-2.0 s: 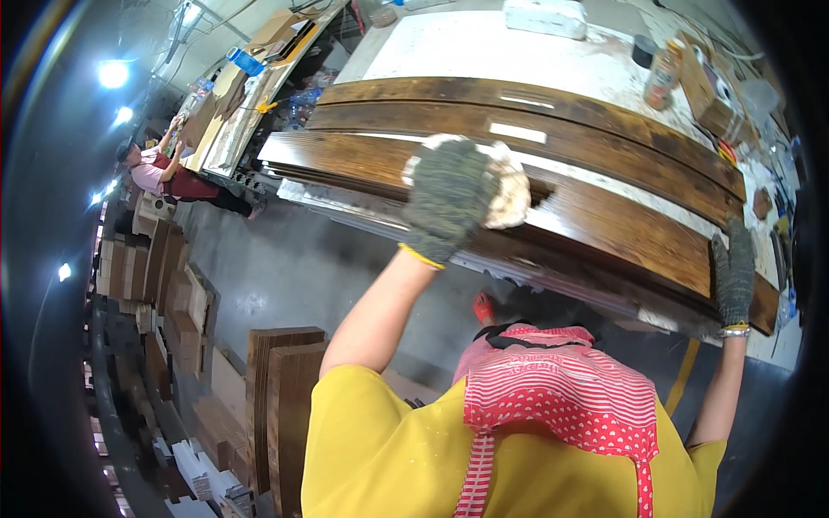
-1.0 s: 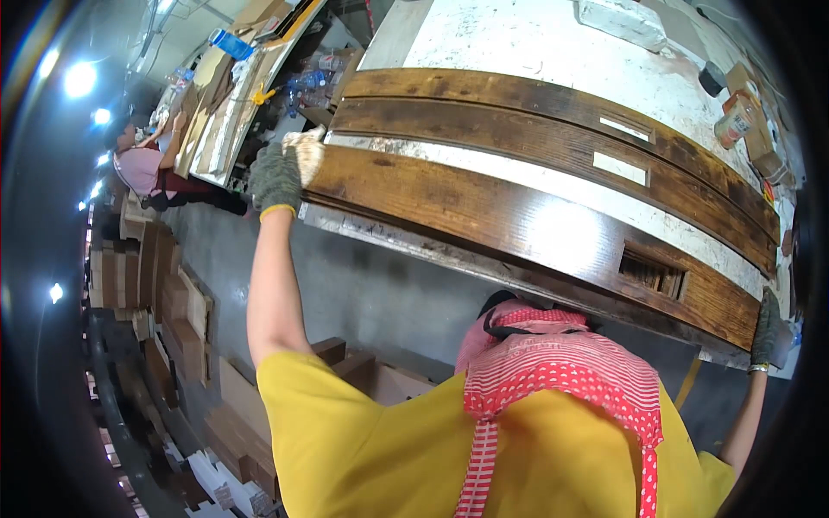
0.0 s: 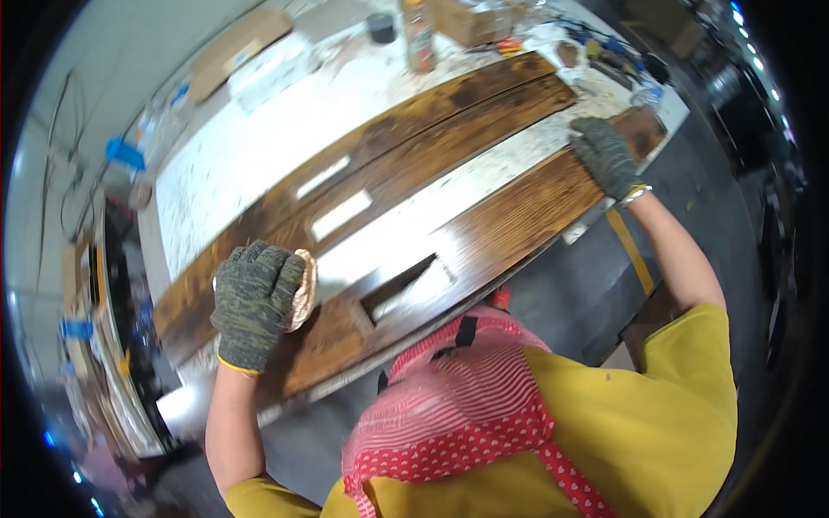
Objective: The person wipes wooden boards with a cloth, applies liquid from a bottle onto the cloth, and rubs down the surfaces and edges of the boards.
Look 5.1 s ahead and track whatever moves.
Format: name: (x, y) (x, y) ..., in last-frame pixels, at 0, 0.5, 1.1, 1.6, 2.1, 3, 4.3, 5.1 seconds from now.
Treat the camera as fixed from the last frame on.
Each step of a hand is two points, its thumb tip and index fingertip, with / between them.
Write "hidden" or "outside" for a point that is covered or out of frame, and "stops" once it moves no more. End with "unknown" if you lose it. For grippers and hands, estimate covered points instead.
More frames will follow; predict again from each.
stained white cloth: (301, 290) (285, 230) (332, 343) (369, 357) (389, 374) (579, 193) (601, 174) (538, 94)
dark wooden board with slot: (440, 265) (465, 236) (522, 100) (516, 212) (498, 221) (542, 203) stops
small sanding block: hidden (590, 84) (590, 84) (590, 84) (590, 84) (602, 79) (649, 148) (644, 87)
left hand: (299, 286)/(294, 274) (347, 233)/(335, 234) (307, 325)/(290, 257) (334, 333)/(325, 301) (380, 349)/(347, 268) (562, 182)/(549, 138) (591, 155)/(585, 138) (543, 72)/(532, 70)
right hand: (568, 139)/(568, 124) (563, 154)/(562, 134) (607, 103)/(596, 71) (579, 209)/(568, 154) (583, 208)/(555, 139) (617, 79)/(605, 76) (664, 151)/(655, 140) (653, 92)/(650, 85)

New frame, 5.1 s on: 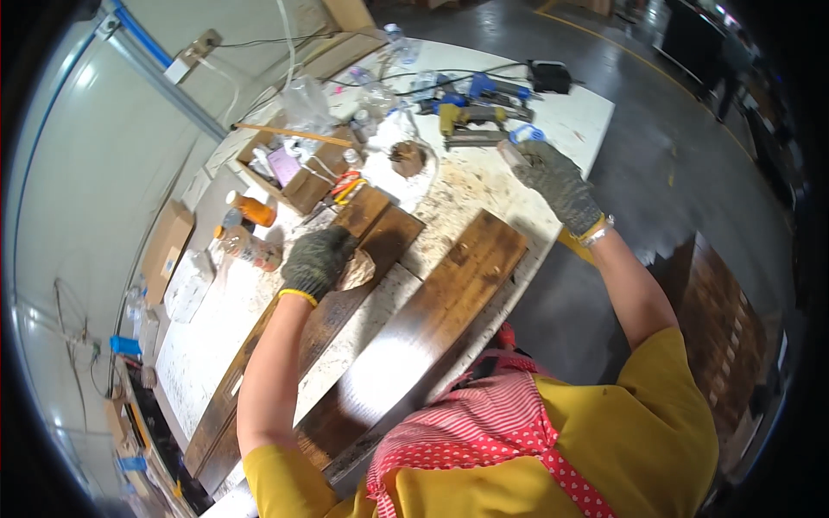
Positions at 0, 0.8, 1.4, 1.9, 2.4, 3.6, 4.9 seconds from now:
stained white cloth: (355, 269) (344, 160) (383, 195) (384, 190) (397, 191) (401, 193) (402, 216)
small sanding block: (512, 155) (471, 159) (444, 153) (424, 148) (416, 156) (419, 142) (441, 122)
left hand: (349, 243)/(345, 237) (382, 168)/(379, 170) (387, 184)/(386, 186) (392, 180)/(388, 190) (399, 198)/(397, 191) (390, 172)/(381, 178) (395, 196)/(409, 199)
right hand: (515, 169)/(512, 154) (474, 171)/(470, 164) (410, 153)/(410, 138) (419, 152)/(417, 143) (423, 143)/(416, 149) (427, 134)/(424, 141) (448, 124)/(438, 125)

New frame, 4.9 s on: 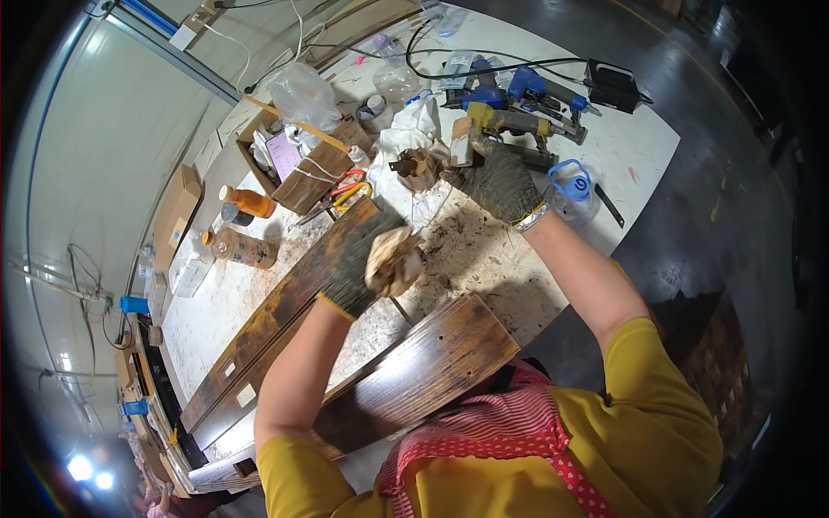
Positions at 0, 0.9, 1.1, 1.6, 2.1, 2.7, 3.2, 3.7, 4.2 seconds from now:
stained white cloth: (392, 260) outside outside (247, 502) (223, 478) (228, 470) (226, 479) (223, 484) (222, 485)
dark wooden board with slot: (363, 399) (363, 399) (363, 399) (363, 399) (316, 424) (302, 417) (281, 418) (288, 412) (285, 411)
small sanding block: (461, 142) (586, 283) (542, 327) (544, 335) (526, 366) (405, 435) (298, 474) (260, 482) (251, 487)
left hand: (387, 236)/(405, 238) outside/(338, 512) (301, 517)/(294, 514) (233, 501)/(222, 495) (205, 476)/(199, 470) (213, 469)/(210, 463) (209, 477)/(207, 471) stops
right hand: (469, 146)/(458, 141) (606, 292)/(581, 268) (542, 347)/(548, 311) (535, 350)/(551, 318) (503, 377)/(528, 350) (399, 440)/(402, 428) (307, 482)/(299, 474) (271, 489)/(263, 480) (264, 493)/(251, 482)

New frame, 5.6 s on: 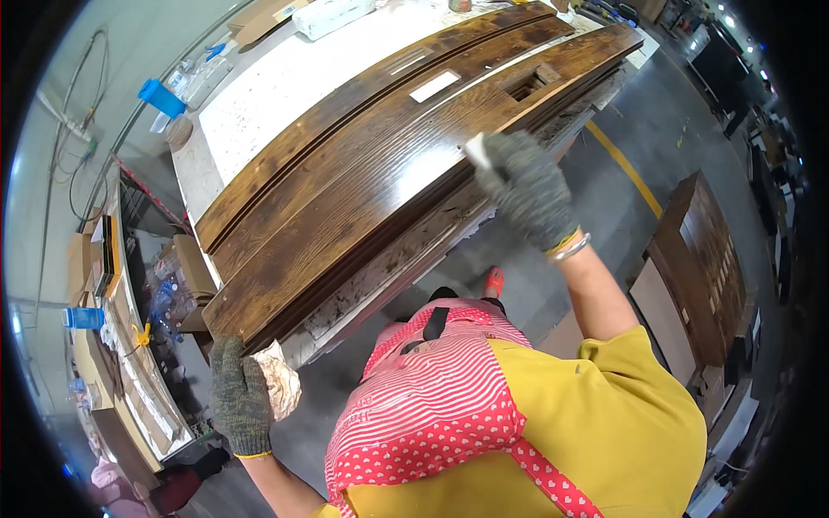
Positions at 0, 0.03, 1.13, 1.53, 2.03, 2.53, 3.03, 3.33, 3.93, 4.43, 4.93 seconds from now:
stained white cloth: (278, 379) (278, 381) (231, 407) (264, 427) (287, 413) (242, 382) (238, 379) (287, 412) (296, 363) (291, 349) (427, 202)
dark wooden board with slot: (434, 153) (431, 154) (401, 181) (401, 181) (401, 181) (389, 199) (400, 196) (410, 171) (434, 134) (457, 123) (461, 134)
small sanding block: (478, 152) (459, 166) (318, 280) (223, 379) (215, 361) (206, 310) (225, 278) (228, 279) (300, 204) (366, 148) (440, 99)
left hand: (244, 363)/(232, 344) (244, 363)/(232, 344) (208, 394)/(200, 373) (246, 410)/(243, 395) (282, 405)/(278, 387) (296, 376)/(285, 358) (293, 378)/(286, 356) (280, 388)/(273, 368) (285, 302)/(275, 285) (285, 307)/(280, 291) (430, 158)/(423, 156)
right hand: (466, 180)/(470, 154) (456, 192)/(460, 164) (328, 302)/(324, 276) (244, 392)/(230, 371) (238, 368)/(219, 360) (220, 301)/(206, 301) (224, 287)/(229, 269) (227, 284)/(236, 269) (314, 195)/(324, 185) (391, 147)/(399, 139) (455, 99)/(463, 96)

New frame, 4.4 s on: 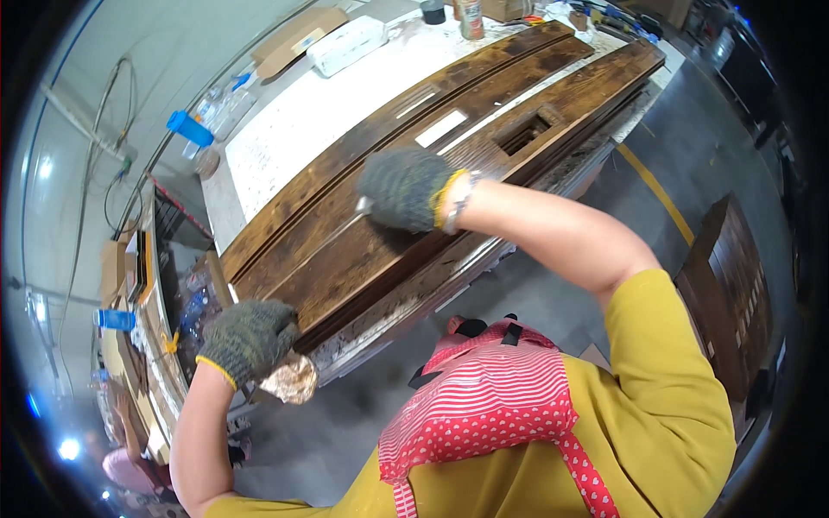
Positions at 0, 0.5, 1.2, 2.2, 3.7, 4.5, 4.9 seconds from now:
stained white cloth: (291, 378) (414, 264) (418, 257) (563, 137) (561, 149) (565, 165) (613, 44)
dark wooden board with slot: (473, 162) (486, 167) (492, 155) (540, 126) (579, 113) (579, 124) (622, 70)
small sanding block: (364, 205) (439, 152) (580, 66) (612, 48) (635, 44) (581, 44) (586, 42)
left hand: (289, 343)/(287, 329) (420, 220)/(415, 216) (422, 216)/(415, 218) (571, 112)/(564, 117) (549, 126)/(548, 133) (549, 137)/(538, 145) (589, 6)/(580, 8)
right hand: (387, 205)/(397, 194) (453, 152)/(464, 146) (577, 71)/(581, 72) (608, 54)/(611, 52) (642, 44)/(639, 40) (585, 48)/(581, 44) (651, 22)/(636, 9)

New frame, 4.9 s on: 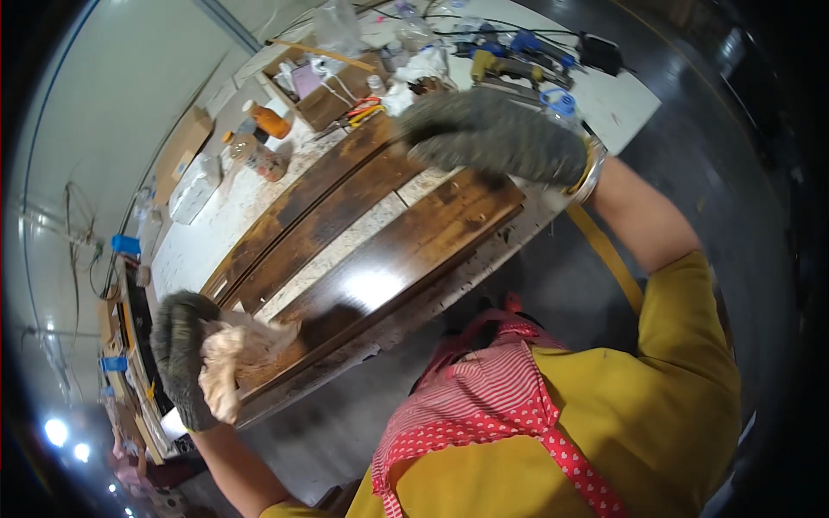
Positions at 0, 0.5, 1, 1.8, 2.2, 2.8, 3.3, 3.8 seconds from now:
stained white cloth: (233, 356) (554, 252) (628, 213) (619, 245) (662, 226) (599, 297) (521, 178) (441, 286)
dark wooden board with slot: (337, 304) (337, 304) (337, 304) (337, 304) (337, 304) (337, 304) (317, 308) (315, 303)
left hand: (193, 315)/(200, 303) (528, 286)/(519, 243) (578, 262)/(581, 243) (508, 263)/(512, 227) (634, 285)/(623, 234) (599, 298)/(596, 253) (253, 344)/(254, 329) (256, 341)/(256, 326)
right hand: (436, 172)/(402, 140) (565, 229)/(539, 218) (676, 208)/(667, 192) (672, 214)/(667, 190) (699, 199)/(674, 174) (608, 246)/(590, 236) (516, 178)/(527, 147) (443, 281)/(437, 244)

